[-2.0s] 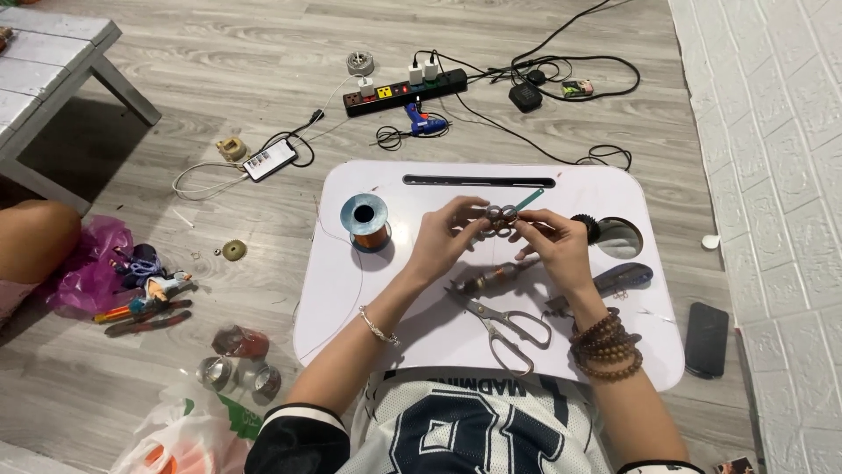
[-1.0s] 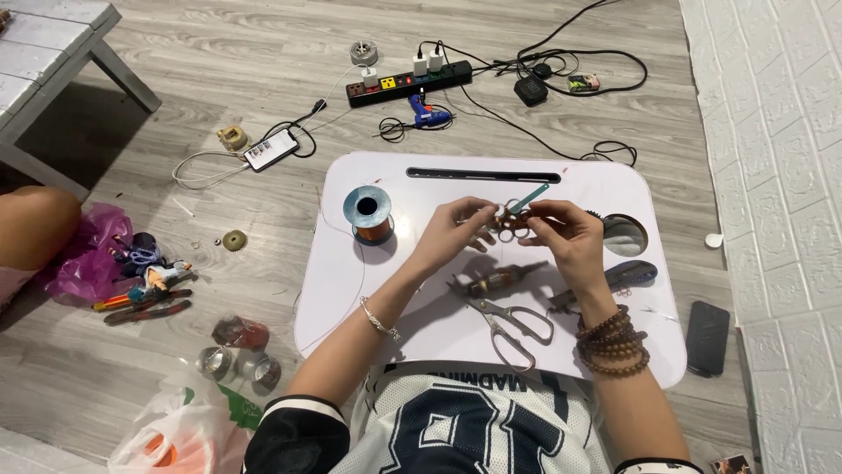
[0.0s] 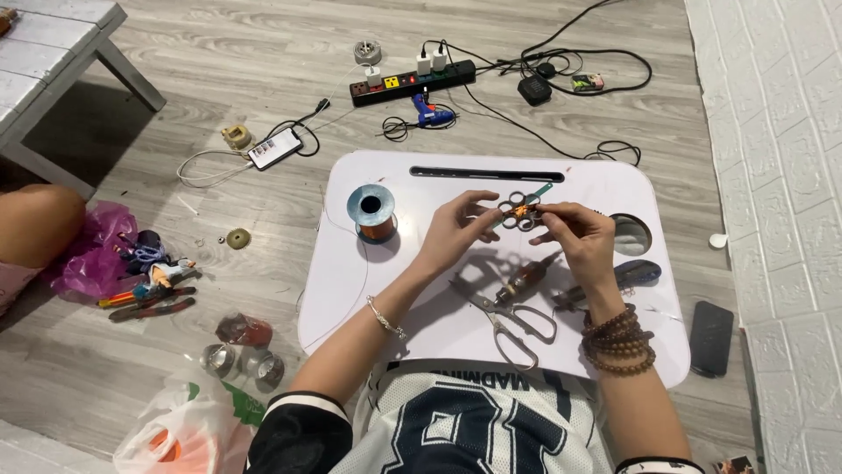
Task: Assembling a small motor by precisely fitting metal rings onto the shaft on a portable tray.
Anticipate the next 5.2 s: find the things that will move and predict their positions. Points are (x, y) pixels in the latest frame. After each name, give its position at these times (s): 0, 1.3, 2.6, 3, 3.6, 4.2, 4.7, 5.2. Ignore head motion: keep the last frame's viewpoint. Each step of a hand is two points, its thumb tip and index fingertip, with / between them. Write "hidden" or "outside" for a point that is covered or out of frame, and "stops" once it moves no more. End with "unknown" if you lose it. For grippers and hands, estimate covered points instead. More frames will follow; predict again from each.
left hand: (499, 212)/(496, 197) (503, 224)/(500, 214) (503, 218)/(505, 195) (503, 219)/(508, 205) stops
right hand: (545, 214)/(540, 207) (540, 213)/(542, 201) (544, 213)/(547, 189) (539, 214)/(533, 207) (539, 220)/(537, 216) (538, 222)/(538, 206) (552, 213)/(546, 203) (543, 214)/(539, 209)

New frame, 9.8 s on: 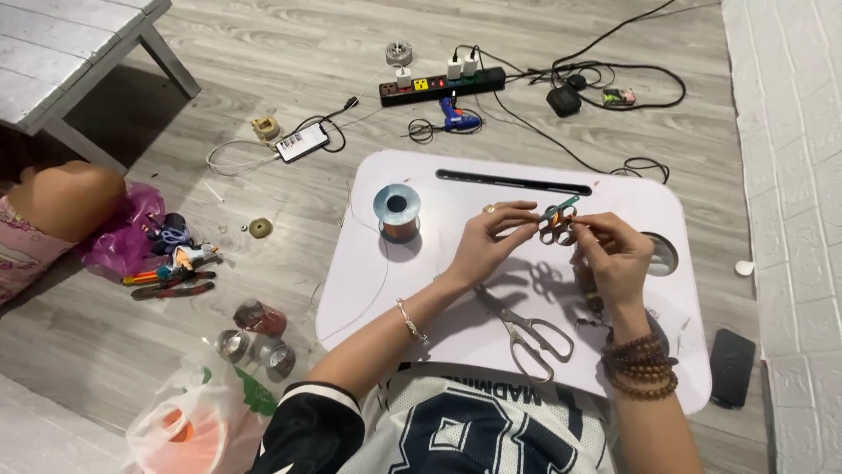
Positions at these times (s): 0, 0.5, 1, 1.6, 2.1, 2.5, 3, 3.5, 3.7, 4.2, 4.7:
metal ring cluster wound with copper wire: (556, 224) (550, 230) (539, 219) (509, 188) (503, 175) (532, 180) (551, 197) (557, 199) (561, 195) (553, 172) (543, 176)
motor armature with shaft and copper windings: (587, 283) (587, 283) (585, 259) (552, 272) (549, 271) (536, 271) (556, 290) stops
left hand: (534, 226)/(535, 211) (536, 230)/(542, 220) (527, 223)/(529, 209) (502, 199)/(505, 180) (496, 186)/(502, 170) (522, 192)/(530, 175) (536, 207)/(547, 185) (528, 207)/(534, 188) (542, 212)/(540, 166) (538, 187)/(538, 172) (529, 184)/(529, 164)
right hand: (578, 226)/(577, 221) (598, 216)/(600, 200) (565, 264)/(571, 252) (539, 255)/(555, 219) (547, 273)/(549, 249) (537, 281)/(537, 254) (581, 193)/(563, 191) (585, 201)/(576, 191) (590, 200)/(578, 188) (539, 231)/(529, 212) (543, 225)/(535, 221)

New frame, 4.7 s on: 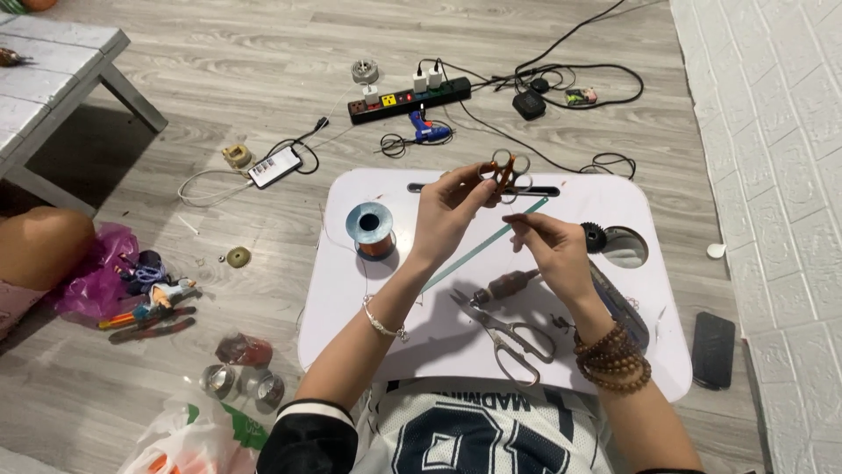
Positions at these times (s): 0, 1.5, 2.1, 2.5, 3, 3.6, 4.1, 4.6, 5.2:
metal ring cluster wound with copper wire: (507, 175) (509, 181) (500, 181) (505, 193) (503, 184) (502, 193) (490, 196) (473, 188) (535, 270)
motor armature with shaft and copper windings: (508, 286) (508, 286) (508, 286) (508, 286) (508, 286) (508, 286) (508, 286) (536, 258) (653, 169)
left hand: (493, 184)/(493, 165) (494, 203)/(492, 185) (486, 201)/(488, 187) (491, 205)/(492, 195) (489, 203)/(489, 177) (492, 202)/(486, 183) (492, 205)/(481, 179) (479, 199)/(469, 170) (524, 276)/(554, 243)
right hand: (513, 223)/(505, 220) (530, 178)/(521, 174) (522, 181)/(514, 168) (526, 181)/(520, 172) (521, 188)/(517, 172) (526, 192)/(518, 182) (523, 204)/(530, 188) (517, 272)/(533, 265) (569, 192)/(561, 184)

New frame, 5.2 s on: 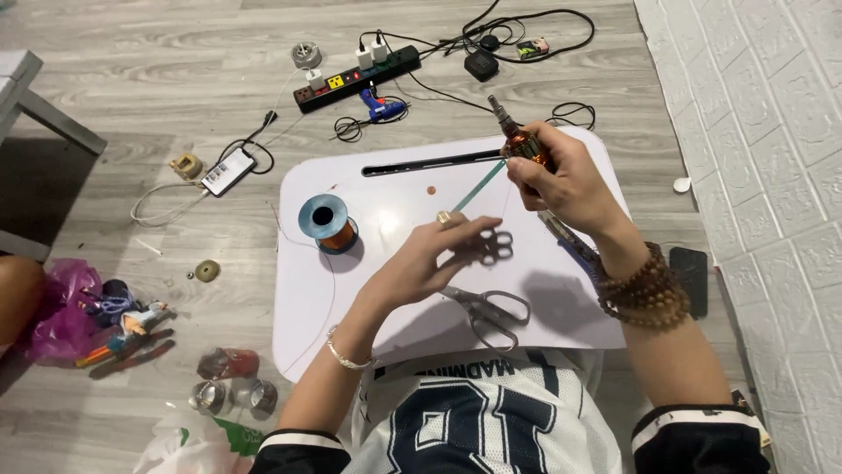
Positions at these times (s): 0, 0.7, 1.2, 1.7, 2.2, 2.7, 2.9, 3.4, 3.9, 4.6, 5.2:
metal ring cluster wound with copper wire: (488, 246) (436, 202) (446, 213) (453, 258) (460, 299) (426, 306) (416, 310) (366, 304) (386, 282) (435, 184) (488, 296)
motor armature with shaft and copper windings: (525, 149) (465, 290) (476, 296) (499, 294) (518, 326) (534, 297) (550, 280) (578, 268) (539, 274) (486, 364) (597, 241)
left hand: (479, 254)/(503, 216) (433, 215)/(422, 185) (447, 225)/(434, 190) (454, 272)/(478, 255) (442, 297)/(468, 291) (414, 312)/(451, 294) (406, 310)/(442, 303) (359, 300)/(399, 287) (377, 291)/(406, 250) (444, 203)/(426, 173) (481, 299)/(497, 279)
right hand: (511, 161)/(504, 152) (455, 300)/(460, 281) (473, 314)/(467, 286) (511, 313)/(500, 286) (538, 346)/(516, 327) (543, 321)/(530, 309) (554, 312)/(548, 298) (577, 298)/(570, 280) (536, 291)/(530, 280) (490, 378)/(496, 356) (620, 287)/(619, 273)

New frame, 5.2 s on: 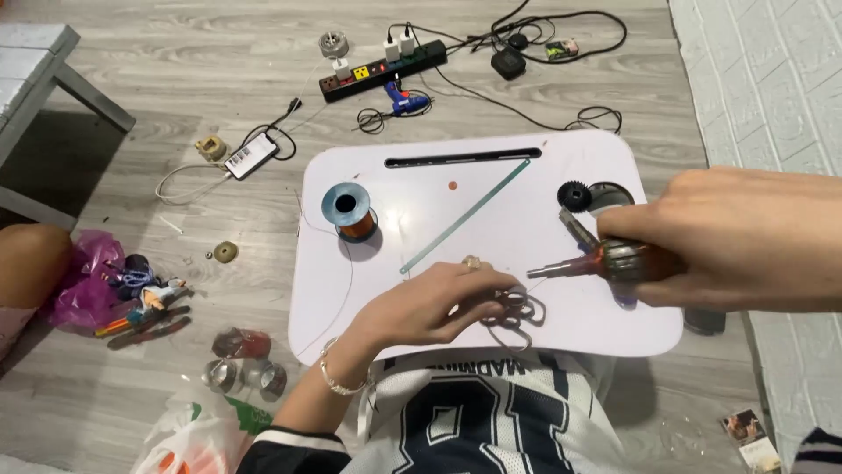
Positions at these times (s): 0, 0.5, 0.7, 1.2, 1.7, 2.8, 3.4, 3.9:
metal ring cluster wound with copper wire: (507, 305) (485, 306) (488, 326) (482, 325) (478, 278) (493, 229) (488, 217) (493, 212)
motor armature with shaft and copper windings: (631, 261) (651, 247) (639, 251) (608, 263) (561, 277) (495, 282) (491, 267) (490, 256)
left hand: (500, 308)/(517, 289) (480, 309)/(499, 297) (482, 328)/(501, 320) (468, 340)/(493, 317) (469, 298)/(473, 258) (485, 229)/(486, 216) (478, 225)/(476, 208) (479, 225)/(478, 205)
right hand: (640, 309)/(640, 295) (637, 274)/(633, 261) (630, 276)/(627, 265) (603, 292)/(584, 273) (541, 303)/(533, 284) (490, 303)/(502, 285) (493, 287)/(484, 254) (493, 270)/(497, 233)

